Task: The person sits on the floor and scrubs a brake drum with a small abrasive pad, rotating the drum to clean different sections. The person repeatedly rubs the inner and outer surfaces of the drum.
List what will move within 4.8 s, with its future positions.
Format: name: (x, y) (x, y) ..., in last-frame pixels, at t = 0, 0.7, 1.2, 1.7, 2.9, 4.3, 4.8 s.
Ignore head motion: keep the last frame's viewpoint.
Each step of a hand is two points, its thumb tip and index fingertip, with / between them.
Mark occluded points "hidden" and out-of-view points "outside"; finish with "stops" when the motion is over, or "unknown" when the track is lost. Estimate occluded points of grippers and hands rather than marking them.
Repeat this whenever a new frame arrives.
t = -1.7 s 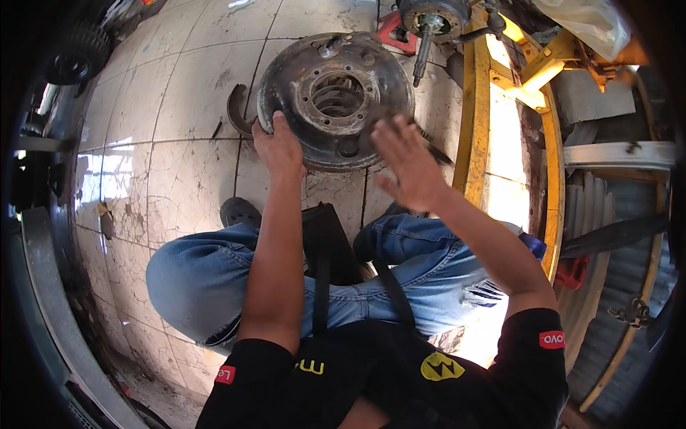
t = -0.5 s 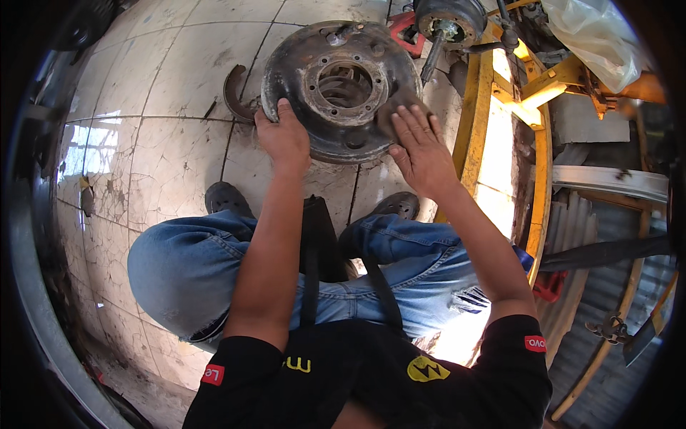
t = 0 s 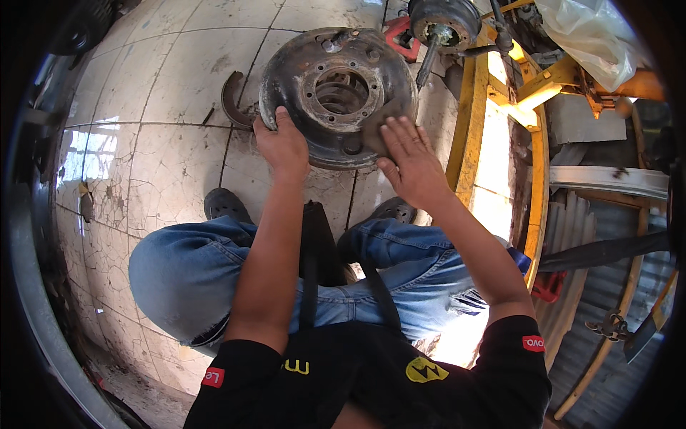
brown abrasive pad: (386, 127) (372, 139) (358, 143) (392, 115) (413, 116) (353, 156) (390, 120)
left hand: (279, 107)/(272, 106) (281, 108)/(274, 106) (277, 107)/(269, 105) (280, 93)/(277, 94) (285, 108)/(271, 105) (282, 102)/(270, 100) (281, 100)/(270, 99)
right hand: (361, 188)/(370, 145) (364, 177)/(378, 135) (357, 181)/(367, 138) (386, 156)/(382, 131) (414, 165)/(397, 135) (389, 168)/(375, 134) (397, 149)/(398, 115)

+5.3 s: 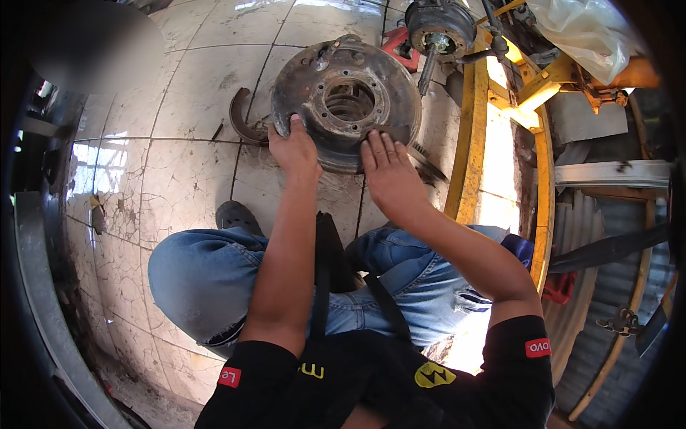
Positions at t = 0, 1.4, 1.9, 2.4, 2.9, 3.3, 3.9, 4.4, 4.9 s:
brown abrasive pad: (379, 145) (394, 133) (398, 124) (367, 150) (368, 154) (387, 137) (403, 131) (398, 132) (373, 148)
left hand: (295, 117)/(282, 118) (295, 119)/(285, 118) (295, 119)/(286, 119) (294, 119)/(286, 118) (294, 122)/(283, 122) (283, 105)/(280, 108) (296, 111)/(285, 111) (292, 115)/(282, 112) (291, 115)/(283, 114)
right hand: (373, 173)/(368, 144) (383, 175)/(371, 141) (396, 168)/(377, 135) (387, 179)/(367, 148) (387, 181)/(371, 150) (400, 162)/(384, 134) (410, 167)/(392, 138) (403, 173)/(383, 142) (388, 187)/(374, 148)

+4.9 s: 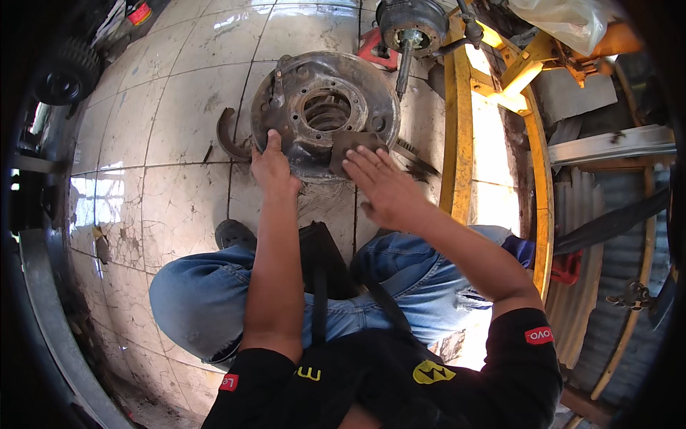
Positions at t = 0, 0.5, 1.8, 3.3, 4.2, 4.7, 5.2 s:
round metal brake drum plate: (326, 115) (318, 113) (330, 111) (338, 122) stops
brown abrasive pad: (356, 152) (374, 130) (377, 145) (370, 167) (356, 170) (387, 137) (399, 119)
left hand: (272, 130)/(265, 130) (268, 131)/(262, 133) (280, 128)/(272, 126) (275, 130)/(293, 124) (273, 125)/(289, 120) (267, 129)/(282, 124) (272, 127)/(287, 122)
right hand: (375, 189)/(356, 152) (389, 166)/(365, 139) (371, 184)/(356, 156) (362, 209)/(349, 177) (356, 209)/(356, 167) (369, 178)/(374, 142) (370, 172)/(378, 144)

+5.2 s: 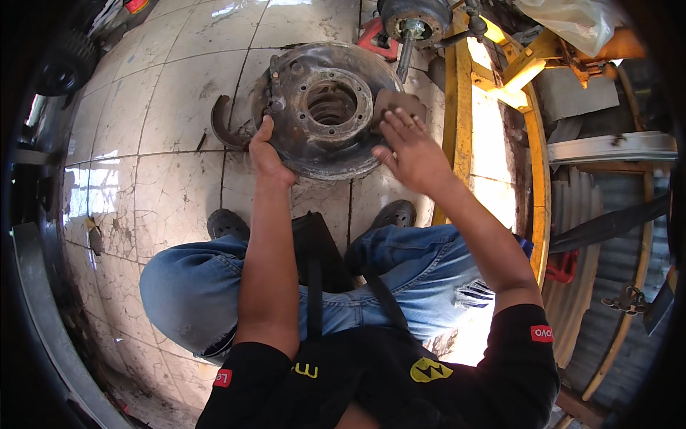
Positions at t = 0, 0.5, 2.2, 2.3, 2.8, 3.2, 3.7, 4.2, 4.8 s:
brown abrasive pad: (398, 110) (396, 125) (353, 146) (363, 138) (374, 116) (352, 149) (347, 161) (394, 131) (394, 115)
right hand: (366, 164)/(376, 135) (368, 171)/(379, 141) (343, 196)/(352, 163) (357, 174)/(369, 143) (361, 174)/(368, 138) (369, 180)/(354, 151) (344, 194)/(333, 165) (350, 187)/(361, 144) (362, 166)/(372, 132)

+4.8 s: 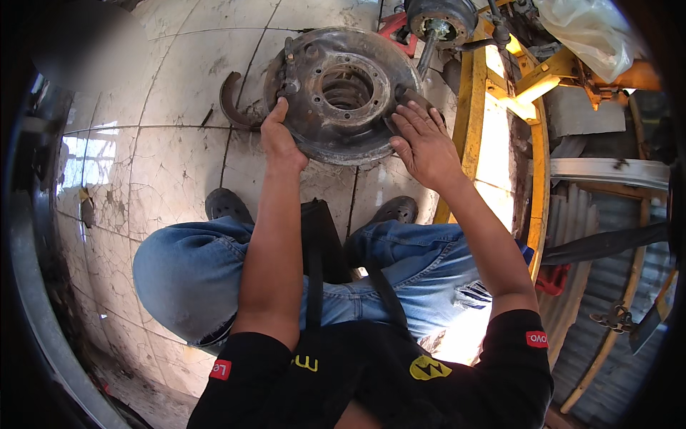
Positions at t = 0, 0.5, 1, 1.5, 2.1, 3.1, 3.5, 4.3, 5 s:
round metal brake drum plate: (347, 93) (342, 94) (343, 92) (342, 95) (344, 97) (346, 93) (350, 95) (342, 90) (328, 88)
brown abrasive pad: (413, 110) (360, 156) (407, 109) (363, 136) (378, 133) (410, 110) (369, 137) (386, 121) (377, 119)
left hand: (280, 96)/(296, 93) (276, 97)/(292, 93) (277, 99)/(293, 93) (275, 96)/(291, 89) (278, 96)/(293, 90) (282, 101)/(298, 95) (286, 99)/(302, 93) (276, 100)/(291, 93) (267, 105)/(282, 95)
right hand: (376, 157)/(388, 124) (355, 195)/(355, 148) (365, 160)/(378, 117) (354, 183)/(357, 137) (367, 177)/(371, 131) (371, 162)/(386, 121) (359, 182)/(372, 136) (366, 179)/(371, 136) (368, 167)/(376, 127)

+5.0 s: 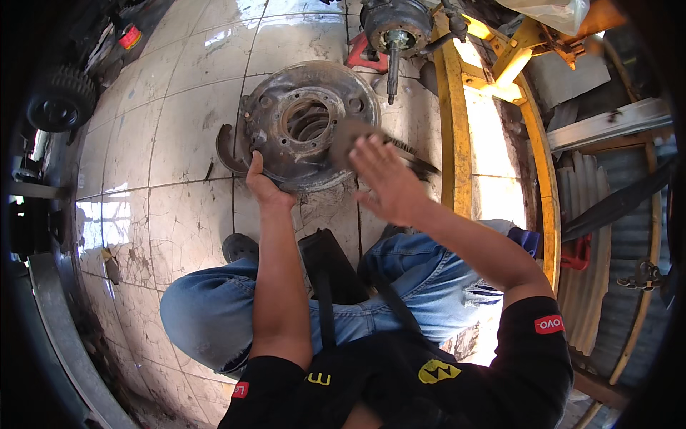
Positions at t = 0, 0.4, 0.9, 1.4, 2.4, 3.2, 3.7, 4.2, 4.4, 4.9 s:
round metal brake drum plate: (308, 123) (313, 126) (334, 130) (347, 131) (356, 130) (345, 130) (299, 131) (305, 128) stops
brown abrasive pad: (355, 143) (333, 175) (377, 134) (405, 135) (405, 98) (409, 116) (354, 98) (367, 139) (337, 181) (344, 160)
left hand: (255, 151)/(268, 139) (258, 147)/(270, 136) (271, 140)/(287, 132) (287, 134)/(300, 128) (299, 134)/(313, 128) (300, 144)/(311, 137) (252, 152)/(262, 142) (241, 132)/(246, 133) stops
right hand: (357, 189)/(356, 150) (349, 212)/(341, 172) (374, 163)/(383, 133) (387, 166)/(403, 150) (395, 116)/(409, 97) (411, 110)/(413, 111) (349, 108)/(366, 94) (360, 177)/(363, 145) (335, 219)/(336, 171) (329, 204)/(342, 156)

